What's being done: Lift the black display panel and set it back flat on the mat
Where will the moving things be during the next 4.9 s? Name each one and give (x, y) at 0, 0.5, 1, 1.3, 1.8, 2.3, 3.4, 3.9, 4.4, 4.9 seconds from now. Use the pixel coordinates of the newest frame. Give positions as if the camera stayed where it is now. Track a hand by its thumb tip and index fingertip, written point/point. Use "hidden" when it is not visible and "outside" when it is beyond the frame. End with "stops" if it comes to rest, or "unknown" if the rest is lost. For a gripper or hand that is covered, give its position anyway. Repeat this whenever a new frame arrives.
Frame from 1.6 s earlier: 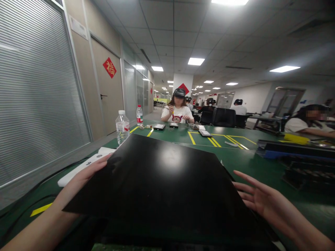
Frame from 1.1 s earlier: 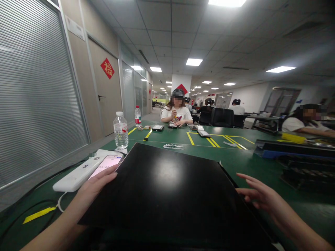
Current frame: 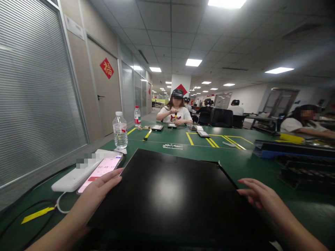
left hand: (126, 173)/(126, 170) (127, 174)/(126, 172) (128, 177)/(128, 171) (128, 176)/(128, 171) (129, 180)/(128, 172) (130, 182)/(128, 174) (128, 185)/(128, 178) (128, 191)/(129, 186) stops
right hand: (243, 180)/(238, 182) (240, 181)/(238, 184) (239, 182)/(236, 185) (239, 182)/(235, 185) (239, 186)/(236, 191) (239, 188)/(237, 192) (241, 186)/(238, 185) (240, 188)/(237, 186) stops

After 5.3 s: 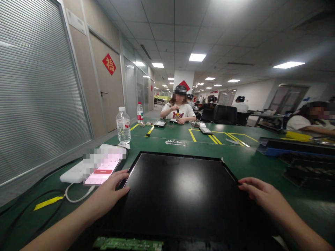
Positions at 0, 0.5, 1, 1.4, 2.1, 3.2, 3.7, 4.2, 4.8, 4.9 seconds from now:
left hand: (130, 184)/(131, 177) (128, 199)/(134, 172) (111, 230)/(140, 192) (113, 229)/(142, 202) (120, 223)/(141, 200) (120, 187)/(130, 180) (119, 186)/(130, 179) (120, 184)/(129, 175) (122, 184)/(130, 179) (122, 184)/(130, 179)

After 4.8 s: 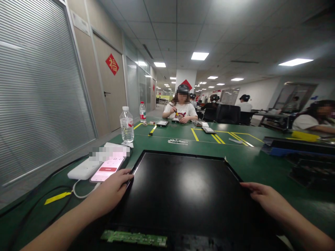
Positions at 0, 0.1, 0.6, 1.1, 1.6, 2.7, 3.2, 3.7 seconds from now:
black display panel: (181, 189) (181, 189) (181, 189) (181, 189) (179, 183) stops
left hand: (126, 181)/(134, 177) (127, 181)/(134, 177) (126, 183)/(137, 173) (132, 174)/(135, 165) (133, 170)/(130, 162) (135, 168)/(138, 166) (139, 178)/(139, 173) (141, 176)/(139, 172)

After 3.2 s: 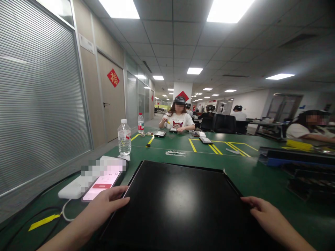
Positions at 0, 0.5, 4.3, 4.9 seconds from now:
black display panel: (177, 202) (178, 201) (278, 186) (270, 188)
left hand: (135, 196)/(134, 190) (136, 194)/(134, 189) (133, 208)/(136, 190) (131, 206)/(134, 192)
right hand: (253, 209)/(240, 200) (252, 209)/(237, 198) (288, 208)/(294, 201) (285, 207)/(302, 208)

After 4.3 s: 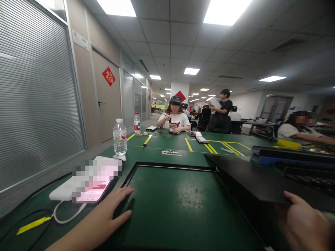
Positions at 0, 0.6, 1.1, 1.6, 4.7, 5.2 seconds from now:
black display panel: (267, 183) (260, 185) (257, 185) (257, 185) (205, 182) (189, 188)
left hand: (128, 208)/(131, 190) (126, 206)/(129, 192) (127, 207)/(131, 193) (127, 208)/(132, 193) (123, 178)/(130, 176) (117, 181)/(128, 169)
right hand: (275, 203)/(281, 197) (273, 202)/(288, 202) (270, 203)/(281, 199) (268, 202)/(272, 193) unknown

